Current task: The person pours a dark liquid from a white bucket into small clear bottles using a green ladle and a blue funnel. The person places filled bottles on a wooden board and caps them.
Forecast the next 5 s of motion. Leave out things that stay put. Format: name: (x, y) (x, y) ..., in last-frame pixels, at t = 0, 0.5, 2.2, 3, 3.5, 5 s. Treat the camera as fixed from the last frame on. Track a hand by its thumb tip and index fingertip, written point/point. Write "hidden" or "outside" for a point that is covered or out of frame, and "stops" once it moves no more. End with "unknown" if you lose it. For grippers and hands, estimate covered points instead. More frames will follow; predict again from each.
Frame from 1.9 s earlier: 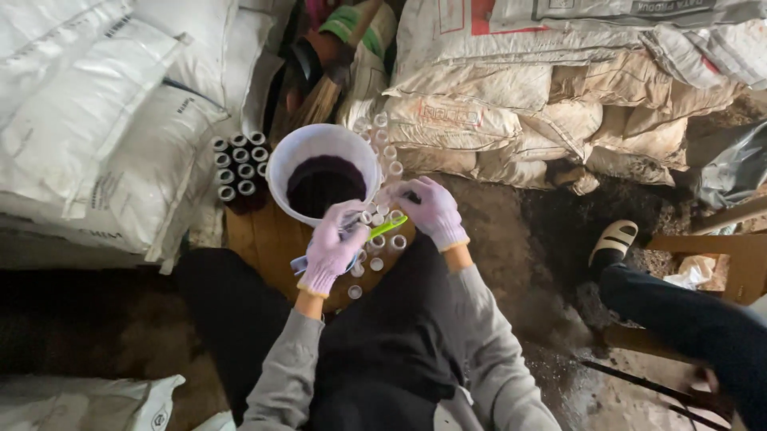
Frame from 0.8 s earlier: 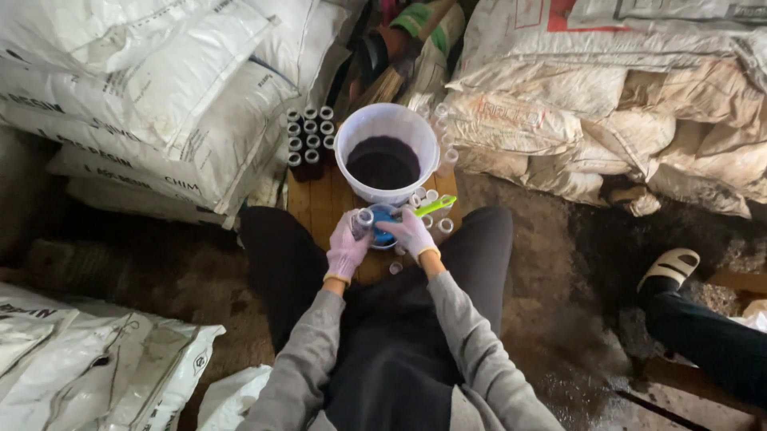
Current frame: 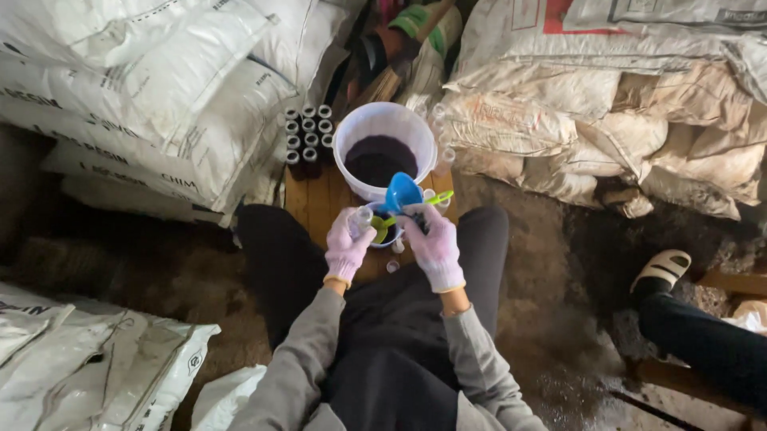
small clear bottle: (358, 221) (352, 225) (352, 231) (354, 247) (353, 239) (348, 227)
blue funnel: (403, 195) (359, 201) (363, 199) (364, 214) (361, 206) (354, 189)
green ladle: (415, 211) (415, 211) (410, 231) (410, 245) (418, 239) (409, 243)
left hand: (375, 229)/(360, 212) (373, 226)/(357, 214) (372, 229)/(362, 213) (378, 235)/(359, 229) (377, 238)/(365, 227) (362, 241)/(351, 223)
right hand: (399, 218)/(405, 210) (408, 222)/(412, 202) (421, 221)/(416, 213) (408, 232)/(404, 232) (433, 228)/(437, 220) (443, 247)/(452, 229)

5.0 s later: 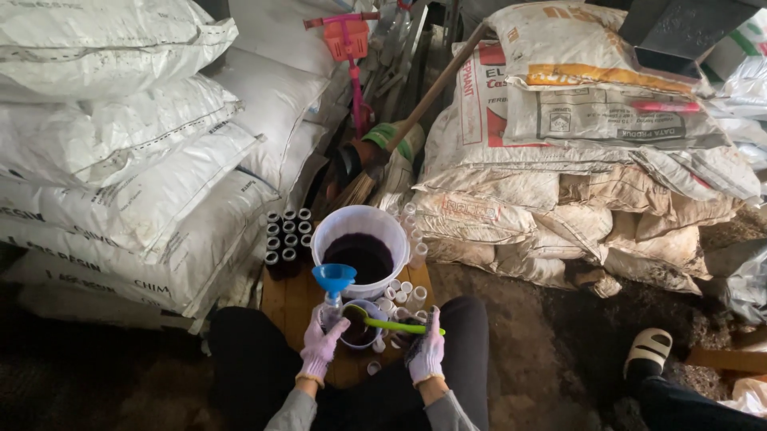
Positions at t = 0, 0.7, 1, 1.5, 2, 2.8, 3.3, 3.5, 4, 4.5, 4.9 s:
small clear bottle: (331, 310) (329, 328) (329, 329) (327, 323) (327, 325) (337, 319) (341, 319) (340, 322) (331, 321) stops
blue funnel: (334, 278) (337, 302) (337, 302) (332, 297) (332, 298) (340, 294) (348, 295) (346, 296) (335, 293) stops
left hand: (345, 324)/(334, 306) (347, 330)/(330, 304) (346, 329)/(331, 306) (345, 327)/(334, 309) (345, 324)/(330, 307) (353, 326)/(346, 318) (354, 323)/(348, 302) (353, 325)/(347, 309) (345, 324)/(334, 301) stops
right hand: (423, 325)/(431, 307) (390, 325)/(377, 330) (380, 323)/(374, 317) (423, 314)/(408, 309) (422, 320)/(415, 310) (385, 330)/(379, 323) (385, 326)/(378, 325) (387, 327)/(381, 326) (389, 327)/(382, 324) (399, 323)/(389, 318) (395, 325)/(382, 329)

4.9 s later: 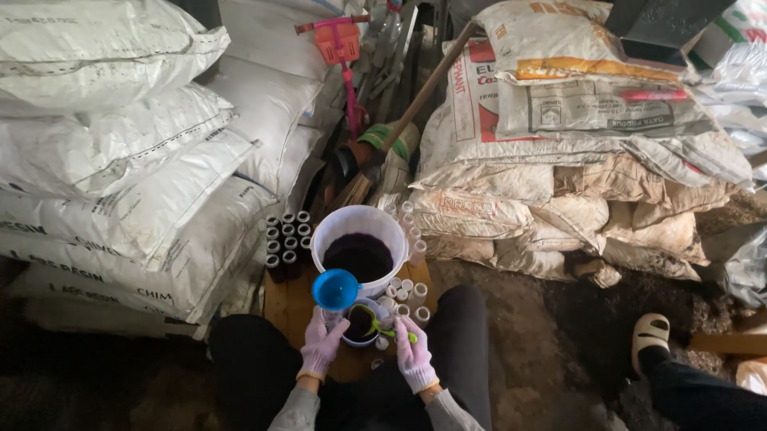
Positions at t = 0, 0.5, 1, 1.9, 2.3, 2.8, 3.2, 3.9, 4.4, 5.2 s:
green ladle: (383, 330) (379, 328) (385, 333) (386, 325) (384, 321) (390, 320) (401, 316) (403, 300) (382, 302) (403, 316)
left hand: (345, 323)/(333, 302) (345, 324)/(331, 304) (356, 324)/(341, 307) (354, 309)/(341, 303) (352, 315)/(349, 311) (358, 312)/(348, 307) stops
right hand: (395, 322)/(382, 326) (391, 324)/(386, 315) (380, 334)/(373, 325) (396, 334)/(386, 329) (382, 341)/(376, 333) (405, 311)/(399, 309) (427, 309)/(429, 297) (434, 300)/(412, 299) (413, 347)/(394, 322) (427, 306)/(411, 304)

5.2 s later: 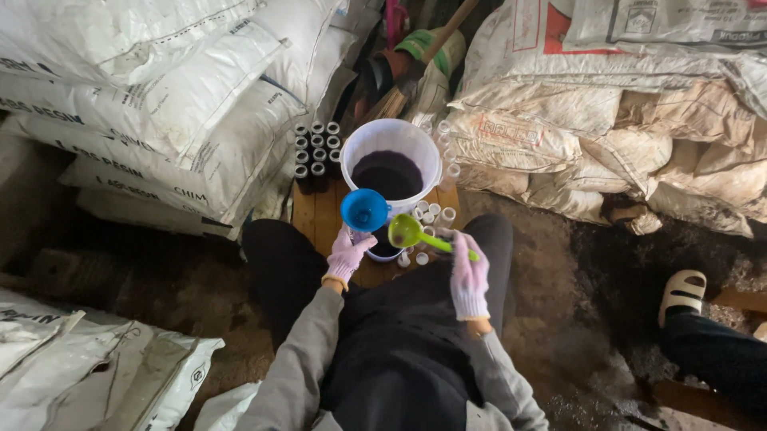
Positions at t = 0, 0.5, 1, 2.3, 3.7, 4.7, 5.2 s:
green ladle: (430, 241) (404, 243) (401, 245) (418, 247) (417, 247) (406, 255) (415, 254)
right hand: (458, 233)/(440, 229) (414, 244)/(416, 231) (406, 244)/(405, 238) (428, 254)/(418, 241) (424, 244)/(421, 236) (402, 273)/(399, 254) (426, 240)/(424, 243)

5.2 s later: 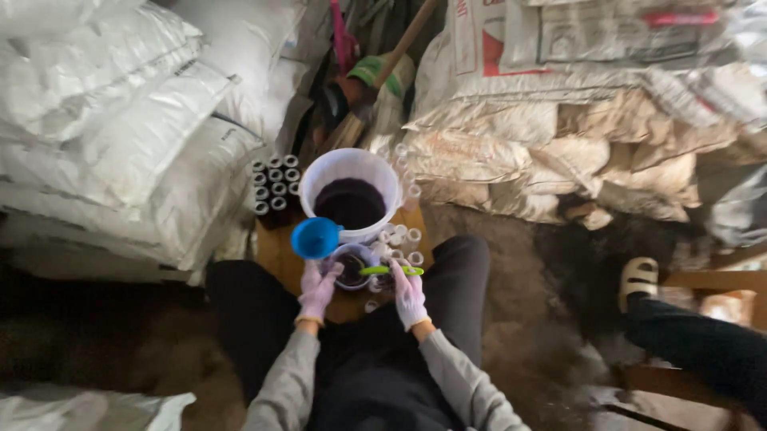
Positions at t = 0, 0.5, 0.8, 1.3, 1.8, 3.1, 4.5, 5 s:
green ladle: (378, 271) (367, 268) (361, 281) (368, 283) (371, 279) (365, 278) (361, 284) (360, 284)
left hand: (339, 260)/(330, 258) (331, 267)/(316, 248) (328, 271)/(315, 252) (325, 271)/(312, 253) (333, 270)/(323, 251) (332, 278)/(321, 259) (331, 282)/(318, 258) (329, 275)/(318, 256)
right hand: (387, 256)/(387, 258) (369, 291)/(364, 274) (358, 299)/(353, 287) (354, 288)/(354, 281) (360, 284)/(357, 275) (365, 293)/(360, 278) (362, 303)/(362, 303) (363, 295)/(356, 287)

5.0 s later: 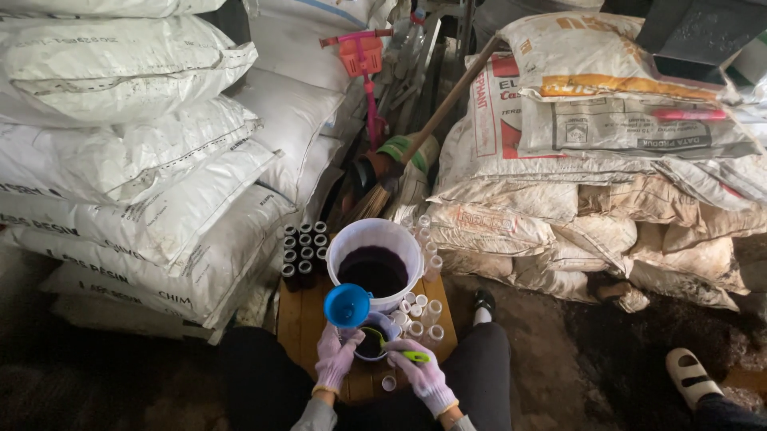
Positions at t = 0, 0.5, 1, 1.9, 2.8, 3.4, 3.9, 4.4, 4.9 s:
small clear bottle: (344, 334) (344, 329) (347, 329) (355, 327) stops
blue funnel: (346, 306) (345, 303) (349, 302) (359, 302) (360, 298) stops
green ladle: (388, 346) (389, 338) (394, 342) (434, 312) (412, 304) (432, 323) (407, 321) stops
left hand: (359, 336)/(349, 317) (360, 333)/(348, 313) (361, 331)/(353, 320) (374, 326)/(358, 315) stops
right hand: (391, 357)/(384, 349) (389, 362)/(383, 352) (393, 355)/(387, 345) (446, 310)/(440, 306) (431, 344)/(419, 333) (441, 320)/(434, 315) (415, 308)/(414, 310) stops

